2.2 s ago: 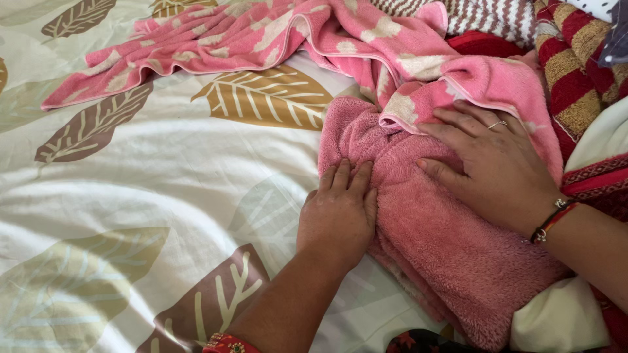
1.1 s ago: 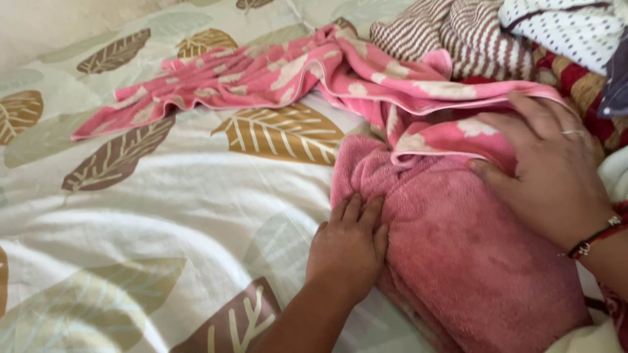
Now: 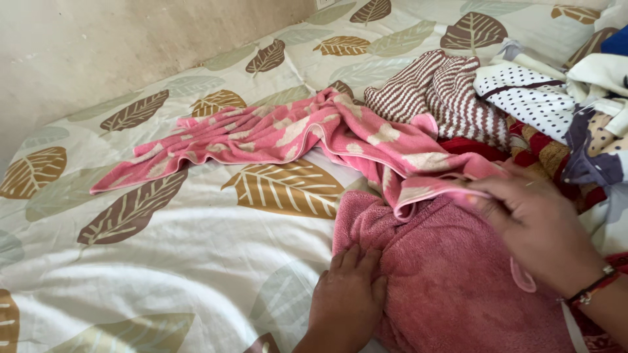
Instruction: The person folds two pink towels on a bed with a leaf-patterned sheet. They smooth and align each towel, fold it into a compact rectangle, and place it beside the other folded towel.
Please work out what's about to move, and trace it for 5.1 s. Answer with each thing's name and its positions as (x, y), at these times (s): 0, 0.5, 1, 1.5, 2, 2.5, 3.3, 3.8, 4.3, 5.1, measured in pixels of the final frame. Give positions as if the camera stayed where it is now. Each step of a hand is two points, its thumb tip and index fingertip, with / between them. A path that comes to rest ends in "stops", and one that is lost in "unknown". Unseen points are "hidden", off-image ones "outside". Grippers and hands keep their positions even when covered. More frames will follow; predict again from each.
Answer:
pink towel with white feather pattern: (314, 127) (313, 124) (199, 162) hidden hidden hidden hidden hidden hidden hidden
left hand: (385, 280)/(375, 248) (393, 244)/(409, 219) unknown
right hand: (470, 202)/(464, 183) (427, 265)/(410, 247) outside unknown

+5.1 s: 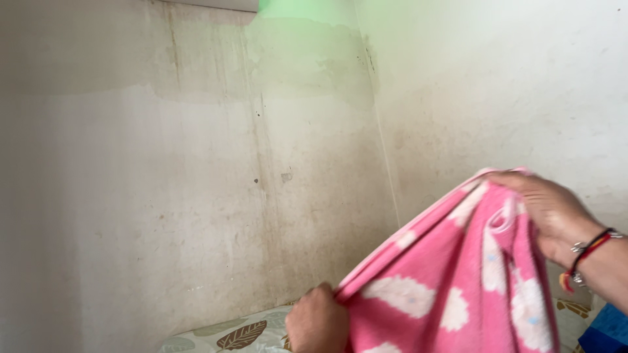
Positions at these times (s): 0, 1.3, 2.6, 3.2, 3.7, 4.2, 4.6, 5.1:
pink towel with white feather pattern: (456, 284) (453, 290) (419, 308) (452, 291) (433, 286) (423, 284) (435, 286) (439, 292)
left hand: (337, 299)/(333, 300) (384, 256)/(382, 252) (400, 284)/(387, 266) (370, 248)/(356, 216) (404, 239)/(407, 247) (389, 240)/(391, 247) (415, 245)/(397, 224) (416, 252)/(417, 244)
right hand: (492, 177)/(491, 185) (415, 233)/(415, 239) (402, 285)/(407, 285) (433, 240)/(420, 235) (414, 223)/(401, 222) (410, 236)/(406, 238) (416, 216)/(415, 234) (424, 231)/(415, 246)

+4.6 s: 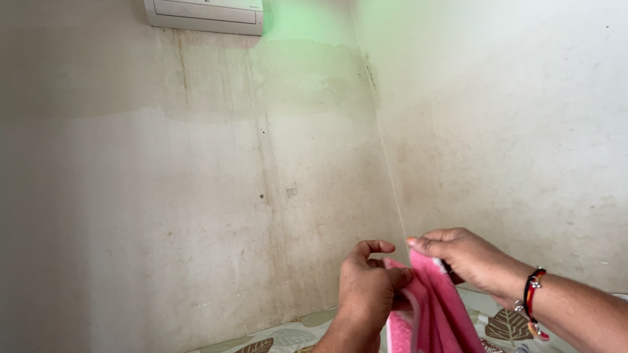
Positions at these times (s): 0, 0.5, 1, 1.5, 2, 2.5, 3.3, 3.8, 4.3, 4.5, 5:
pink towel with white feather pattern: (430, 312) (434, 318) (435, 322) (432, 308) (457, 264) (466, 260) (491, 246) (515, 256) (481, 261) (478, 259) (494, 261)
left hand: (408, 270)/(392, 249) (410, 277)/(412, 269) (414, 277)/(402, 281) (406, 254)/(416, 278) (394, 229)/(401, 229) (441, 247)/(447, 228) (363, 278)/(369, 266) (411, 321)/(407, 320) (420, 286)/(416, 272) (390, 292)/(407, 281) (454, 339)/(446, 335)
right hand: (411, 240)/(411, 258) (419, 256)/(410, 270) (420, 256)/(409, 277) (418, 260)/(408, 261) (418, 173)/(420, 194) (419, 169)/(417, 184) (525, 113)/(522, 126) (501, 149)/(494, 157) (437, 163)/(435, 182) (447, 153)/(446, 172) (464, 143)/(466, 160)

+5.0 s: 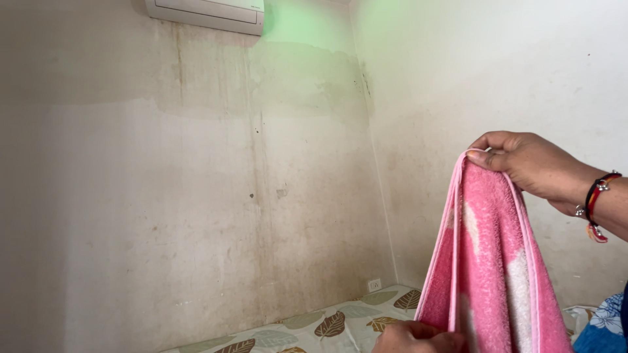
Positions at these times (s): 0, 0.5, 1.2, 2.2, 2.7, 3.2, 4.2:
pink towel with white feather pattern: (491, 270) (498, 271) (489, 288) (474, 270) (515, 270) (504, 278) (475, 294)
left hand: (449, 345)/(439, 341) (442, 351)/(433, 349) (374, 284)/(372, 288) (391, 268)/(395, 276) (352, 332)/(345, 320) (329, 307)/(347, 298) (273, 292)/(265, 285)
right hand: (467, 154)/(467, 170) (494, 149)/(493, 163) (516, 165)/(517, 186) (444, 191)/(451, 204) (519, 143)/(528, 161) (567, 165)/(583, 178) (452, 223)/(458, 236)

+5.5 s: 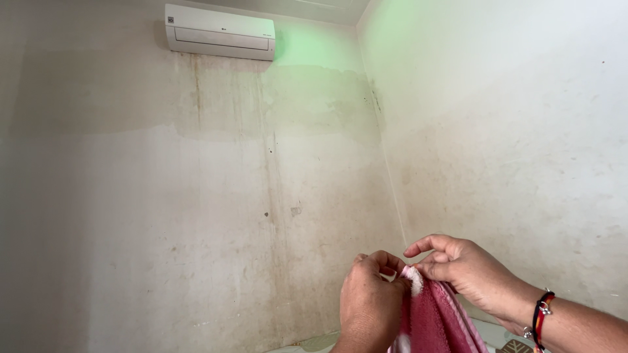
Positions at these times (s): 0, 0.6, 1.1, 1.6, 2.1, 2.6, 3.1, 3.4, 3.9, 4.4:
pink towel with white feather pattern: (432, 319) (444, 305) (429, 278) (382, 244) (352, 303) (307, 327) outside outside outside outside
left hand: (404, 280)/(402, 276) (410, 320)/(399, 298) (309, 274)/(313, 271) (257, 200)/(268, 194) (251, 308)/(246, 309) (222, 295)/(225, 293) outside outside outside outside
right hand: (414, 258)/(409, 260) (420, 247)/(422, 245) (469, 180)/(459, 173) (482, 144)/(475, 146) (422, 263)/(418, 265) (383, 239)/(380, 240) outside outside outside outside

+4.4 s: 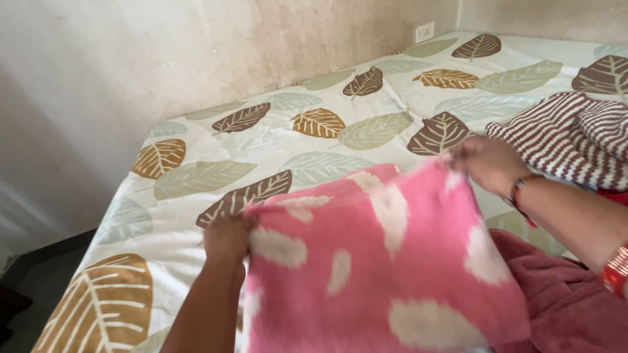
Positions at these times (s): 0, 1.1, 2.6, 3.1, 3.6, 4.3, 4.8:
pink towel with white feather pattern: (373, 265) (357, 244) (347, 239) (376, 317) (374, 313) (373, 316) (369, 304)
left hand: (255, 216)/(249, 220) (311, 267)/(294, 247) (312, 321)/(318, 296) outside (277, 284)/(238, 271) (233, 245)/(227, 228) (310, 256)/(283, 236)
right hand: (443, 165)/(451, 162) (417, 295)/(414, 251) (441, 284)/(423, 270) outside (398, 288)/(391, 239) (407, 236)/(403, 199) (356, 290)/(351, 244)

